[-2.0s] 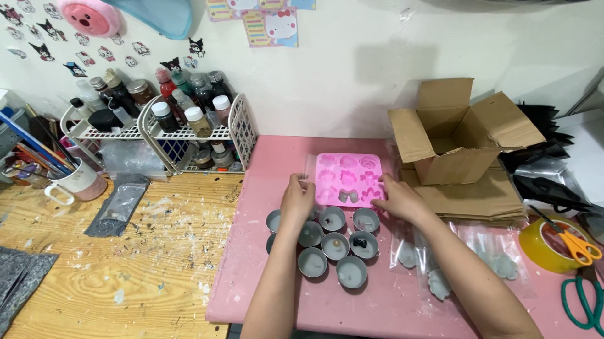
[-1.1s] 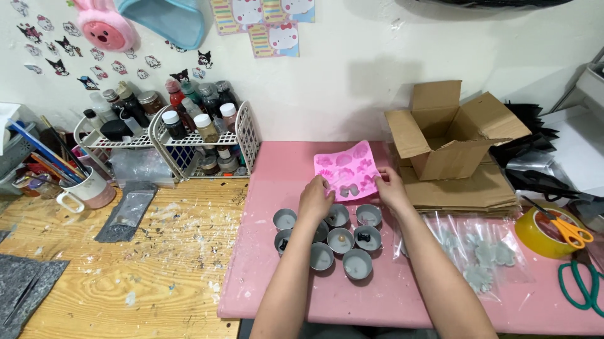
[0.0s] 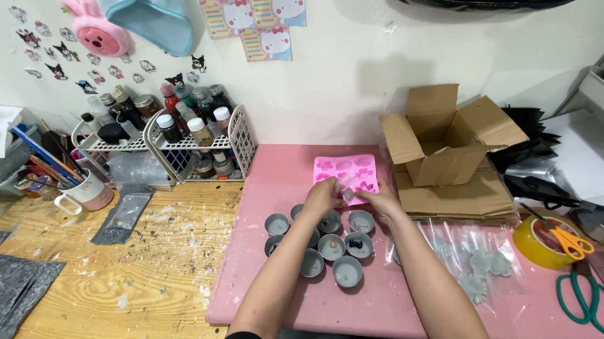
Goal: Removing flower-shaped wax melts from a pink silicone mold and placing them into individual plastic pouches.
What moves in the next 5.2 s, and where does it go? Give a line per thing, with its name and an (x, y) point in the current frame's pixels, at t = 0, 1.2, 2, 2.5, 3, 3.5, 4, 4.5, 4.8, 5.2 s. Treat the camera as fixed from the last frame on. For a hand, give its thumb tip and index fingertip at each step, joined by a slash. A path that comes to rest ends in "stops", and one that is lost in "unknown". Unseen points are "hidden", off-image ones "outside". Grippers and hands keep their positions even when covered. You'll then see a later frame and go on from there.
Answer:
gray flower wax melt: (346, 194) (345, 195) (344, 195) (330, 189) (351, 198) (366, 207) (369, 226) (373, 231) (369, 231) (377, 217)
clear plastic pouch: (345, 180) (342, 182) (336, 180) (318, 169) (328, 176) (331, 202) (334, 206) (357, 223) (361, 228) (346, 223)
left hand: (345, 205)/(335, 190) (346, 209)/(336, 188) (341, 195)/(336, 188) (331, 180)/(324, 174) (346, 189)/(338, 188) (356, 211)/(341, 205) (362, 221)/(345, 217) (368, 228)/(361, 216) (366, 234)/(361, 215) (359, 233)/(346, 214)
right hand: (357, 194)/(366, 179) (357, 189)/(363, 176) (357, 194)/(370, 179) (360, 193)/(377, 178) (366, 178)/(357, 179) (376, 205)/(373, 198) (382, 228)/(381, 223) (375, 237)/(372, 219) (376, 232)/(367, 223) (390, 218)/(376, 215)

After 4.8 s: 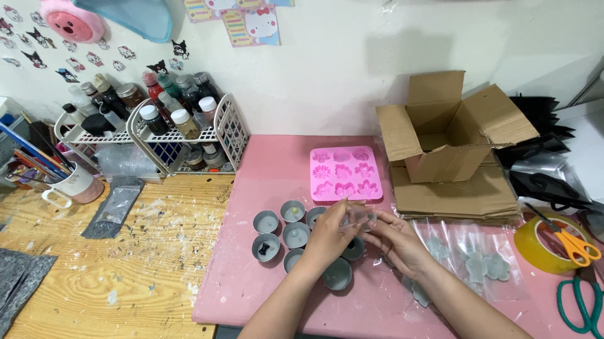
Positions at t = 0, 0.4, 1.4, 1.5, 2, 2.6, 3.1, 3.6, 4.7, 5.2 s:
gray flower wax melt: (365, 220) (374, 206) (396, 220) (394, 222) (405, 224) (405, 222) (416, 218) (402, 203) (369, 222) (390, 203)
clear plastic pouch: (356, 218) (341, 213) (365, 209) (365, 210) (385, 219) (386, 214) (390, 214) (389, 210) (386, 205) (390, 202)
left hand: (361, 224)/(356, 204) (354, 223)/(340, 204) (350, 215)/(348, 205) (354, 218)/(351, 208) (387, 232)/(391, 213) (381, 226)/(385, 202) (378, 226)/(379, 219) (382, 240)/(383, 234) (381, 234)/(381, 225) (382, 203)/(375, 160)
right hand: (373, 222)/(364, 212) (388, 207)/(373, 204) (395, 228)/(389, 214) (396, 231)/(386, 215) (406, 236)/(397, 223) (405, 236)/(397, 223) (419, 232)/(406, 218) (409, 215)/(398, 196) (399, 220)/(390, 194) (407, 192)/(400, 188)

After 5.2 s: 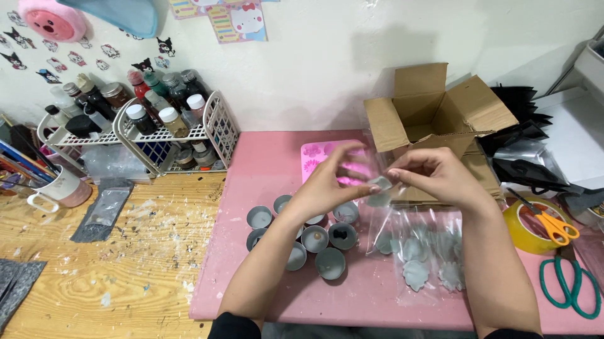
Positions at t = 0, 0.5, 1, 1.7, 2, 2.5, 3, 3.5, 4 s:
pink silicone flower mold: (332, 162) (332, 162) (332, 162) (332, 162) (332, 162) (335, 167) (274, 153) (262, 152) (260, 151)
gray flower wax melt: (380, 190) (418, 222) (470, 279) (487, 271) (482, 269) stops
clear plastic pouch: (380, 189) (419, 214) (467, 268) (483, 264) stops
left hand: (373, 189)/(366, 149) (395, 220)/(390, 197) (429, 301)/(441, 282) (437, 300)/(449, 283) (381, 242)/(377, 225) (304, 163)/(300, 167) (241, 150)/(240, 153) (285, 176)/(280, 154) (317, 207)/(316, 180)
right hand: (396, 178)/(389, 175) (434, 230)/(429, 215) (482, 281)/(493, 259) (461, 277)/(491, 255) (464, 275)/(497, 254) (473, 271)/(499, 260) (481, 268)/(493, 266) (465, 271)/(489, 257) (487, 267)/(512, 255)

